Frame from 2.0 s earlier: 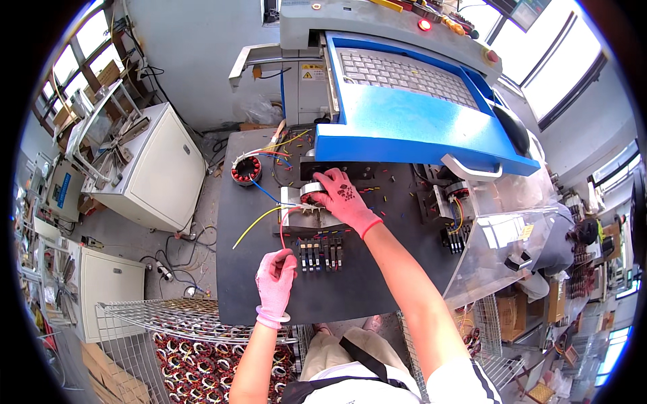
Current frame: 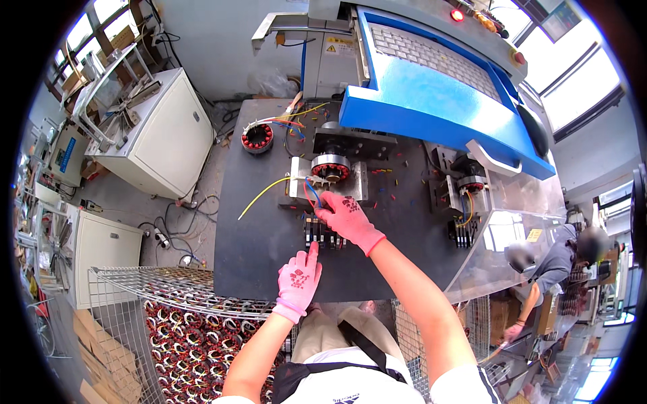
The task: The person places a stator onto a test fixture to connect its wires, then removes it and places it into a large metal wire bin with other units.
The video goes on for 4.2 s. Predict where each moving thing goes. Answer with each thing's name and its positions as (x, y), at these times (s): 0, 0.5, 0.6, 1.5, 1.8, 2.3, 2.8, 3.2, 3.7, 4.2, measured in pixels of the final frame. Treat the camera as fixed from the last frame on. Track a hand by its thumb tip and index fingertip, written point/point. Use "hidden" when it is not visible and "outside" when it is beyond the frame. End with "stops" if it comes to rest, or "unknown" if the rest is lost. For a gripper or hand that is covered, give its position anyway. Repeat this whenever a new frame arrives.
clear plastic sliding safety cover: (511, 242) (511, 242) (511, 242) (511, 242) (511, 242) (511, 242) (511, 242) (463, 225) (332, 227) (293, 234)
left hand: (318, 267)/(312, 244) (219, 217)/(234, 205) (217, 216)/(242, 204) (313, 266)/(306, 245) (298, 259)/(277, 245) (288, 257)/(263, 250) (362, 288)/(330, 285) (367, 323)/(358, 315) (438, 326)/(439, 313) (459, 272)/(462, 252)
right hand: (318, 212)/(321, 209) (301, 210)/(304, 219) (283, 208)/(280, 226) (311, 220)/(314, 214) (310, 229)/(311, 217) unknown

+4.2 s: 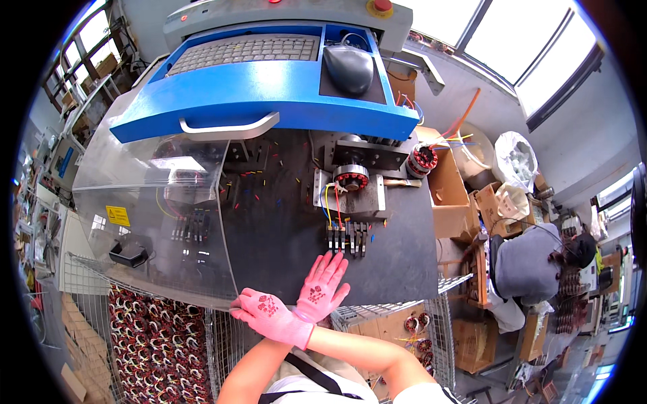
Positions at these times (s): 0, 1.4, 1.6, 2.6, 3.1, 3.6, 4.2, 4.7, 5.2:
stator with red windings and colored leads: (351, 178) (286, 372) (267, 396) outside (194, 393) (194, 392) (184, 388) hidden hidden
left hand: (345, 286)/(343, 261) (255, 355)/(297, 339) (238, 383)/(276, 365) outside outside outside outside outside/(269, 393) (360, 357)/(360, 344)
right hand: (238, 315)/(236, 306) (296, 317)/(286, 311) (268, 350)/(259, 342) outside (204, 394)/(202, 393) (206, 396)/(202, 392) (211, 394)/(206, 390) (404, 384)/(402, 384) (387, 374)/(390, 374)

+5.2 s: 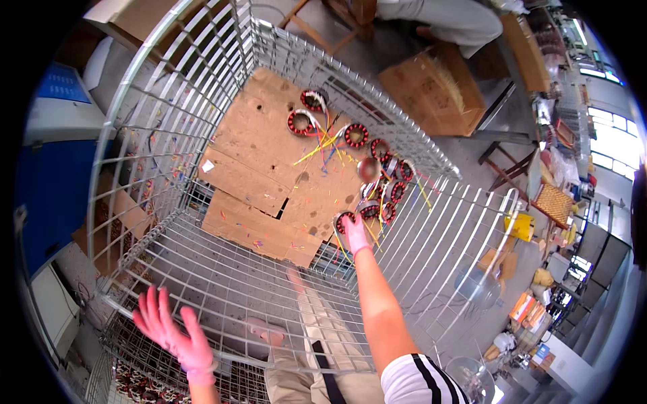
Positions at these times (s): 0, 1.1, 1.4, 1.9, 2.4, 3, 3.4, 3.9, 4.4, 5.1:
stator with red windings and colored leads: (346, 222) outside outside hidden hidden hidden hidden hidden hidden hidden
left hand: (185, 309)/(161, 289) outside unknown

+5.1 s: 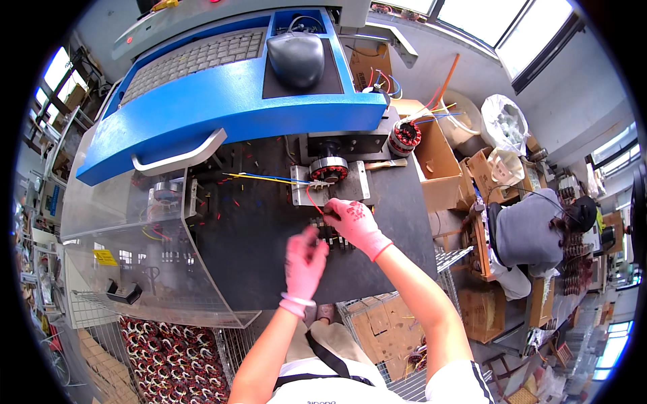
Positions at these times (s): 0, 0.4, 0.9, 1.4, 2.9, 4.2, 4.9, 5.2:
stator with red windings and colored leads: (167, 192) (167, 192) (167, 192) (167, 192) (167, 192) (167, 192) (171, 199) (162, 326)
left hand: (319, 243)/(310, 227) (274, 196)/(294, 189) (328, 272)/(323, 248) (287, 225)/(283, 214) (315, 314)/(313, 295) (189, 277)/(178, 260) (193, 274)/(182, 255) (139, 324)/(161, 302)
right hand: (326, 215)/(330, 210) (304, 190)/(296, 201) (325, 214)/(330, 210) (319, 219)/(325, 213) (256, 313)/(250, 283) (180, 303)/(161, 276) (175, 199)/(173, 179) (159, 300)/(157, 281)

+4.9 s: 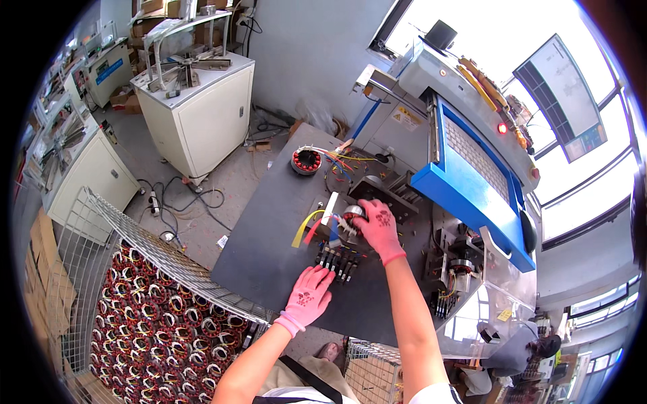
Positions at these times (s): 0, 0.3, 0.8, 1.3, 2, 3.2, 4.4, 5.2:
stator with red windings and colored leads: (354, 218) (318, 339) outside outside outside outside hidden hidden
left hand: (328, 293)/(333, 272) (284, 332)/(323, 315) outside/(337, 399) outside outside outside (396, 390)/(402, 380) (391, 398)/(394, 391)
right hand: (357, 221)/(362, 203) (338, 315)/(337, 294) (341, 399)/(328, 391) outside outside outside outside outside

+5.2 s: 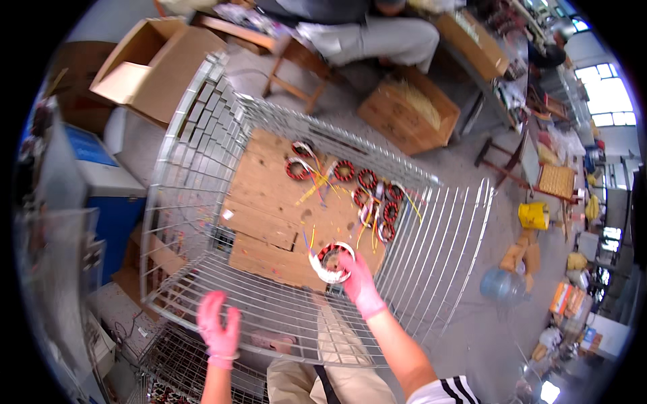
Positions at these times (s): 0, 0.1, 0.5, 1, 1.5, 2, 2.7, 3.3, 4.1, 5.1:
stator with red windings and colored leads: (335, 262) (298, 302) outside outside hidden hidden hidden hidden hidden hidden
left hand: (234, 313)/(226, 296) (242, 342)/(249, 323) outside unknown
right hand: (346, 256)/(342, 250) (309, 304)/(307, 281) outside unknown

